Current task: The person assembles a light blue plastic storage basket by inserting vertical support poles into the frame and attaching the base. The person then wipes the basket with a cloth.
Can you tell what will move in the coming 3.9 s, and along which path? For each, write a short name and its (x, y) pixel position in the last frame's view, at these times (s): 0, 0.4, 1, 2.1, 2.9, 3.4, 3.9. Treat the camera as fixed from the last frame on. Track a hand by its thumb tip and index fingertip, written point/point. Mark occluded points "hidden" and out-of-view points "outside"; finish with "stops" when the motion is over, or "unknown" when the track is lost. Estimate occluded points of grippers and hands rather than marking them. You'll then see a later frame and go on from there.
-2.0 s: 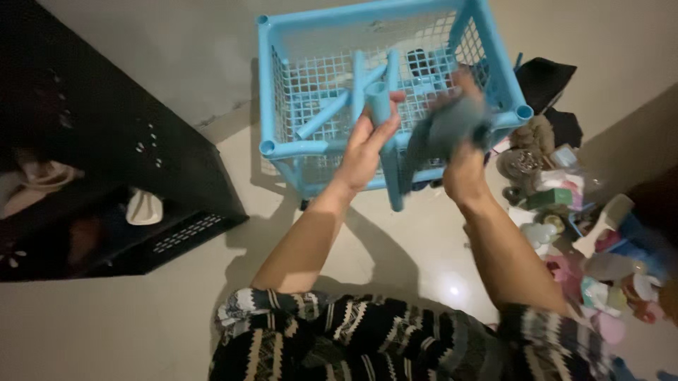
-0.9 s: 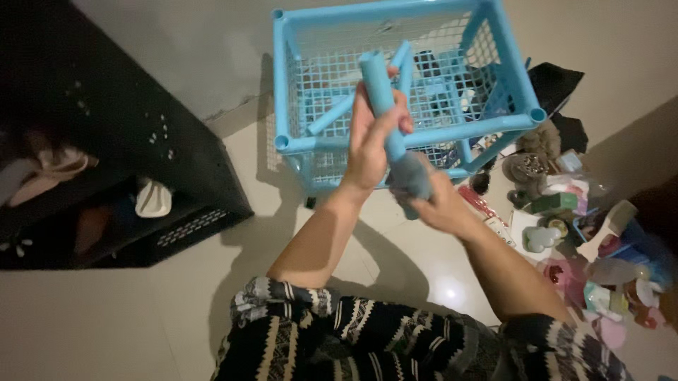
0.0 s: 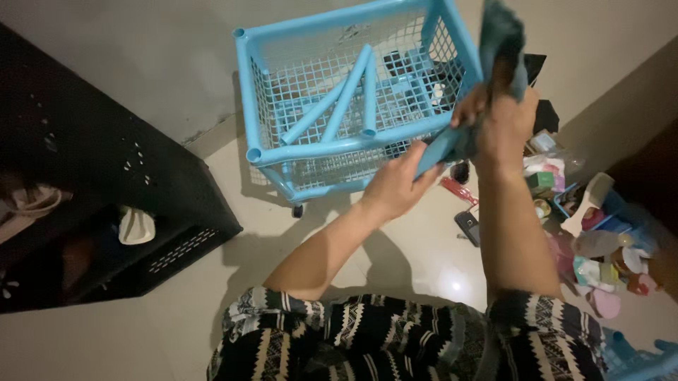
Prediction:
light blue plastic basket rack: (358, 95) (358, 95) (358, 95) (358, 95) (378, 97) (367, 103) (369, 103)
blue-gray cloth: (498, 69) (475, 113) (367, 194) (428, 238) stops
light blue plastic pole: (450, 143) (440, 158) (334, 121) (569, 71) (492, 3) outside outside
left hand: (435, 168)/(426, 143) (421, 178)/(414, 155) (340, 117)/(353, 108) (442, 151)/(432, 100) (440, 154)/(435, 134) (451, 155)/(438, 142) (452, 156)/(436, 146)
right hand: (500, 71)/(474, 95) (476, 73)/(460, 102) (384, 188)/(371, 166) (499, 120)/(511, 102) unknown

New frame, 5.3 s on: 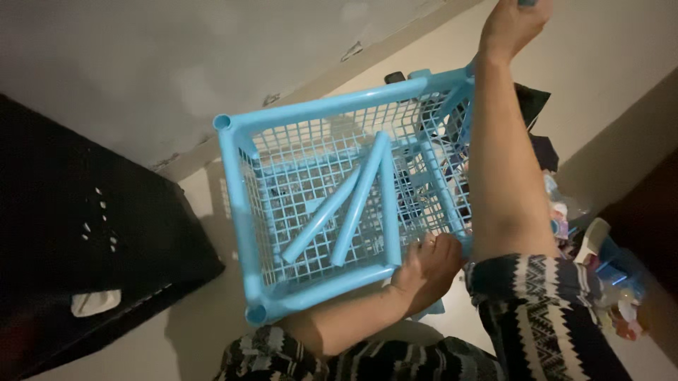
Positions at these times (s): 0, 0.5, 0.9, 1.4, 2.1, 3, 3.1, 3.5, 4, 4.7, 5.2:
light blue plastic basket rack: (355, 190) (353, 190) (362, 187) (366, 191) (382, 178) (394, 172) (397, 171) (392, 175) (393, 176) (399, 177) (402, 176)
light blue plastic pole: hidden (513, 17) (520, 17) (514, 21) (468, 60) stops
light blue plastic pole: (390, 206) (390, 206) (390, 206) (390, 206) (385, 213) (195, 95) (195, 96) (179, 104) (167, 102) (186, 91) (197, 95)
left hand: (460, 257)/(445, 243) (459, 259)/(442, 249) (465, 258)/(445, 246) (453, 265)/(452, 245) (224, 175)/(171, 155) (263, 174)/(233, 150) (265, 173)/(234, 149) (259, 182)/(230, 150) (259, 184)/(229, 151) (270, 182)/(234, 152) (269, 182)/(239, 153)

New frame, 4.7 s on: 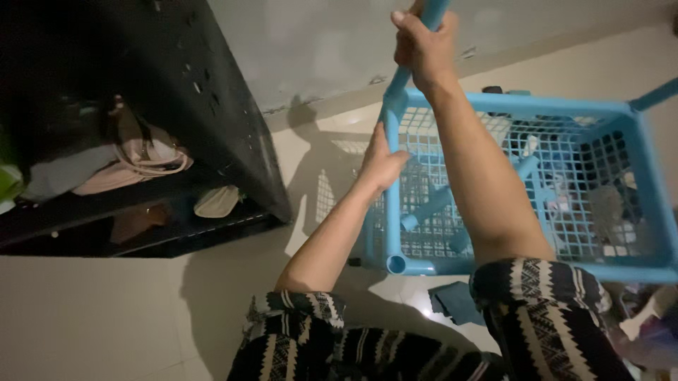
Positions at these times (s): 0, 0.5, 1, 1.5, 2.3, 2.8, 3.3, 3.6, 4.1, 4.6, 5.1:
light blue plastic basket rack: (530, 185) (533, 185) (531, 185) (529, 184) (518, 199) (519, 187) (528, 180) (526, 178) (527, 181) (521, 184) (526, 198)
light blue plastic pole: (418, 42) (414, 50) (415, 44) (482, 109) (562, 187) stops
light blue plastic pole: (429, 207) (429, 207) (429, 207) (429, 207) (456, 196) (480, 133) (410, 46) (407, 46) (405, 45) (405, 48) (410, 75)

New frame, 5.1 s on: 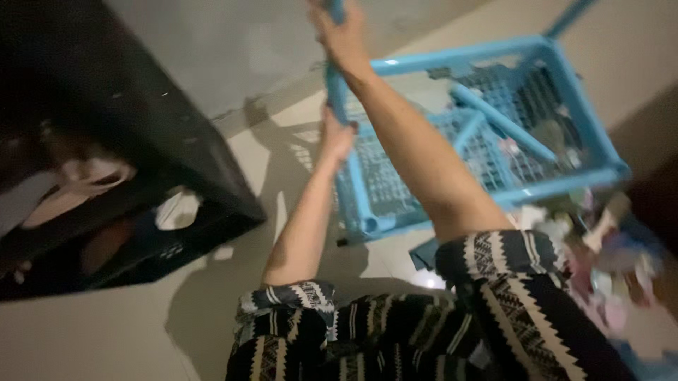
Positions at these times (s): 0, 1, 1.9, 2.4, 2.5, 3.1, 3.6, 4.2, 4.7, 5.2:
light blue plastic basket rack: (471, 135) (503, 158) (462, 147) (460, 139) (459, 141) (457, 134) (455, 136) (452, 140) (453, 135) (445, 130)
light blue plastic pole: (504, 124) (650, 125) outside outside outside outside outside outside outside outside
light blue plastic pole: (336, 42) outside stops
left hand: (354, 126)/(328, 98) (529, 212)/(531, 166) (510, 217)/(520, 199) (509, 215)/(518, 202) (511, 219)/(520, 202) (512, 215)/(521, 197) (511, 214)/(520, 196) (508, 214)/(517, 199) (509, 209)/(519, 191) (508, 197)/(514, 191)
right hand: (314, 14)/(317, 12) (663, 119)/(658, 109) outside outside outside outside/(675, 180) (661, 165)/(659, 180) (661, 177)/(665, 186) outside/(675, 159) outside

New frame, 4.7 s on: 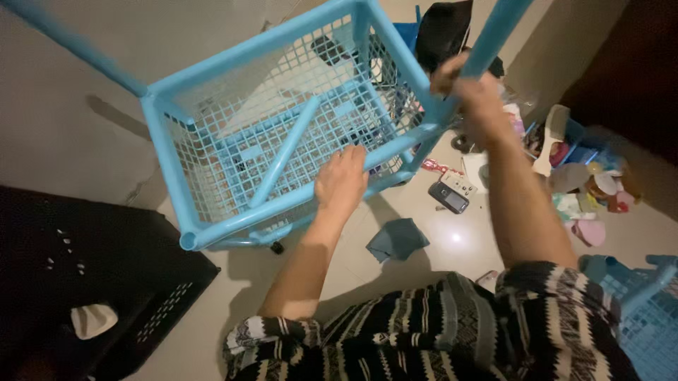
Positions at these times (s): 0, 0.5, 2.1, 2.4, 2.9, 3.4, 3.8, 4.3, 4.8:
light blue plastic basket rack: (291, 127) (285, 125) (289, 123) (296, 124) (303, 123) (292, 121) (290, 124) (299, 116) (307, 119)
light blue plastic pole: (482, 53) (498, 42) (503, 25) (492, 29) (460, 69) stops
light blue plastic pole: (285, 151) (285, 151) (285, 151) (285, 151) (270, 168) (127, 204) (107, 218) (130, 200) (169, 188)
left hand: (366, 173)/(362, 155) (359, 164)/(360, 156) (363, 152)/(364, 144) (381, 162)/(369, 121) (201, 243)/(130, 216) (216, 229)/(186, 219) (222, 231)/(142, 210) (199, 222)/(179, 201) (219, 228)/(200, 209)
right hand: (444, 76)/(439, 79) (469, 34)/(480, 46) outside outside (295, 154)/(268, 154) (123, 155)/(163, 160) (95, 232)/(128, 230) (114, 248)/(141, 243) (142, 255)/(163, 242)

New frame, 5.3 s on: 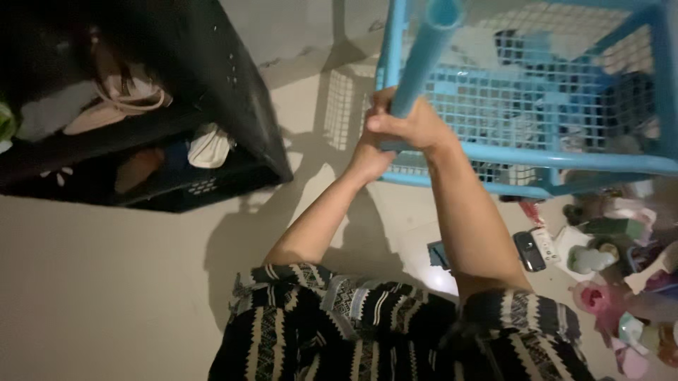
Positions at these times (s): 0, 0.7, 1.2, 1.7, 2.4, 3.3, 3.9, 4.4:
light blue plastic basket rack: (530, 93) (526, 105) (513, 103) (529, 118) (523, 107) (536, 111) (515, 95) (518, 98)
blue-gray cloth: (438, 255) (438, 255) (438, 255) (426, 245) (346, 228) (565, 177) (551, 100) (592, 99)
light blue plastic pole: (415, 74) (397, 76) (381, 73) (376, 80) (373, 73) (380, 76) (396, 76) (404, 78)
left hand: (398, 148)/(388, 113) (395, 135)/(386, 116) (381, 149)/(366, 103) (404, 92)/(396, 64) (396, 72)/(391, 73) (414, 81)/(399, 93) (434, 82)/(414, 93) (444, 84)/(421, 95)
right hand: (370, 126)/(383, 124) (360, 72)/(382, 92) (398, 164)/(417, 129) (461, 265)/(451, 250) (373, 230)/(366, 217) (617, 194)/(632, 178) (605, 132)/(617, 106) (644, 129)/(675, 109)

